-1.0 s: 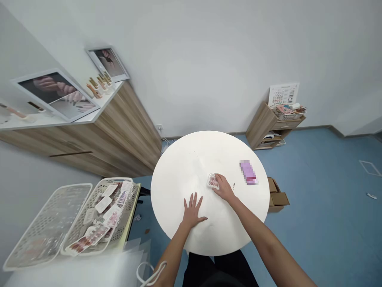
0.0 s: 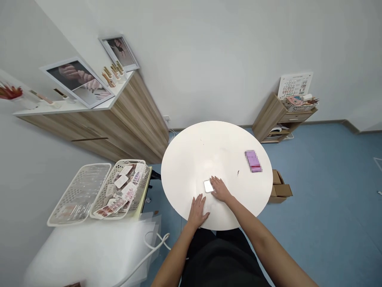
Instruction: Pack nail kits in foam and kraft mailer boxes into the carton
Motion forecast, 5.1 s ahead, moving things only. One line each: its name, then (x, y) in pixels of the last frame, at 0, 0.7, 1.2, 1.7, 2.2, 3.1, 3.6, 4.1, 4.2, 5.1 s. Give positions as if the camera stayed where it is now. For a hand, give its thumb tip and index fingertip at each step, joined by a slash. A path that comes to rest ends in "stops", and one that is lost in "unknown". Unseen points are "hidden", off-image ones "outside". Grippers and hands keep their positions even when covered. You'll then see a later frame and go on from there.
small clear nail kit case: (209, 186) (211, 193) (211, 193) (212, 192) (210, 194) hidden hidden hidden hidden hidden
white foam wrapping sheet: (206, 175) (209, 183) (208, 181) (210, 180) (210, 181) (212, 174) (212, 173) (210, 179) (210, 180) (205, 184)
left hand: (208, 211)/(206, 197) (207, 200)/(208, 202) (203, 199)/(204, 193) (206, 201)/(211, 189) (207, 200)/(211, 191) (203, 184)/(204, 180) (207, 191)/(211, 181) (207, 197)/(211, 186) (206, 198)/(211, 186) (204, 201)/(208, 188)
right hand: (214, 191)/(210, 181) (221, 198)/(219, 200) (215, 189)/(216, 190) (214, 193)/(212, 189) (216, 195)/(213, 194) (214, 184)/(213, 181) (213, 189)/(211, 183) (214, 199)/(212, 187) (216, 196)/(215, 185) (215, 196)/(210, 189)

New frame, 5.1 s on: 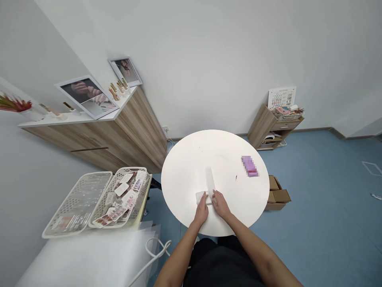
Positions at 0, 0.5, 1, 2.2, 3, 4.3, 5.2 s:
white foam wrapping sheet: (205, 187) (205, 188) (207, 185) (207, 188) (207, 183) (207, 179) (207, 170)
left hand: (205, 207)/(208, 194) (197, 202)/(196, 201) (205, 199)/(205, 199) (205, 195)/(206, 185) (201, 191)/(204, 186) (203, 186)/(208, 177) (212, 184)/(211, 174)
right hand: (215, 201)/(210, 194) (211, 215)/(207, 198) (211, 216)/(208, 197) (215, 205)/(209, 200) (213, 192)/(209, 191) (211, 184)/(207, 180) (215, 174)/(210, 169)

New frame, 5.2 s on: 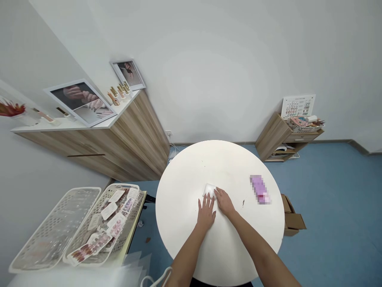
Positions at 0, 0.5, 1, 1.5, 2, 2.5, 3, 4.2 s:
kraft mailer box: hidden outside outside outside outside outside (156, 231) (199, 222)
left hand: (215, 210)/(214, 196) (210, 216)/(210, 204) outside outside outside unknown
right hand: (219, 197)/(214, 190) (220, 197)/(214, 189) (180, 237)/(172, 231) outside outside unknown

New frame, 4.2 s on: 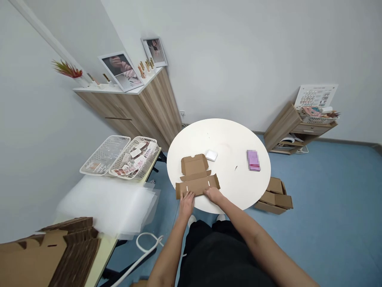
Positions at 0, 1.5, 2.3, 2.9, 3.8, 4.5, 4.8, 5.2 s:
left hand: (192, 198)/(197, 194) (198, 190)/(195, 172) (202, 191)/(196, 172) (201, 193)/(196, 174) (203, 192)/(196, 174) (202, 193)/(199, 173) (198, 192)/(202, 173) (181, 182)/(179, 174)
right hand: (207, 193)/(204, 196) (206, 170)/(206, 171) (211, 182)/(210, 179) (217, 179)/(215, 177) (206, 181)/(208, 181) (206, 179)/(209, 174) (201, 194)/(201, 173) (198, 194)/(204, 175)

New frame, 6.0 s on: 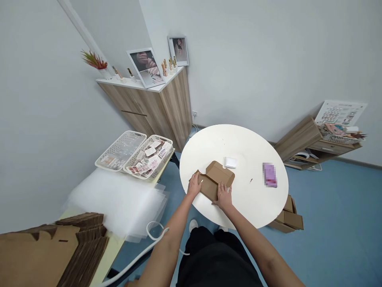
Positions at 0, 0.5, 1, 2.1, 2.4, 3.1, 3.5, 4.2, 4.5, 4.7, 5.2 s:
white foam wrapping sheet: (230, 163) (230, 163) (230, 163) (230, 163) (230, 163) (230, 163) (230, 157) (227, 161) (231, 161) (224, 174) (219, 184)
kraft mailer box: (214, 181) (214, 181) (214, 181) (216, 182) (215, 181) (211, 178) (210, 174) (210, 175) (210, 174) (211, 174) (219, 176)
left hand: (199, 182)/(200, 172) (203, 187)/(206, 176) (191, 178)/(191, 175) (201, 184)/(201, 182) (199, 185)/(200, 184) (210, 195)/(208, 176) (211, 192)/(206, 173) (212, 191)/(207, 173) (213, 191)/(206, 173) (215, 191)/(208, 173) (219, 192)/(215, 175)

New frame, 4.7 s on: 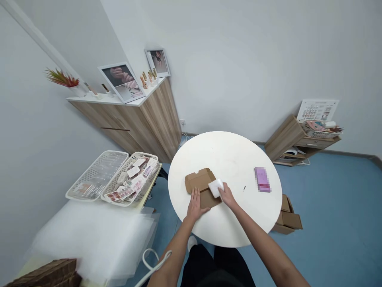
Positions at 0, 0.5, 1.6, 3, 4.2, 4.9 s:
white foam wrapping sheet: (216, 187) (212, 199) (214, 197) hidden hidden hidden
kraft mailer box: (203, 188) (211, 189) (217, 186) (218, 204) (218, 197) (218, 195)
left hand: (209, 207)/(199, 188) (214, 208)/(208, 189) (206, 175)/(203, 171) (205, 217)/(208, 202) (206, 190)/(205, 194) (203, 197)/(208, 189)
right hand: (220, 187)/(220, 182) (215, 202)/(216, 193) unknown

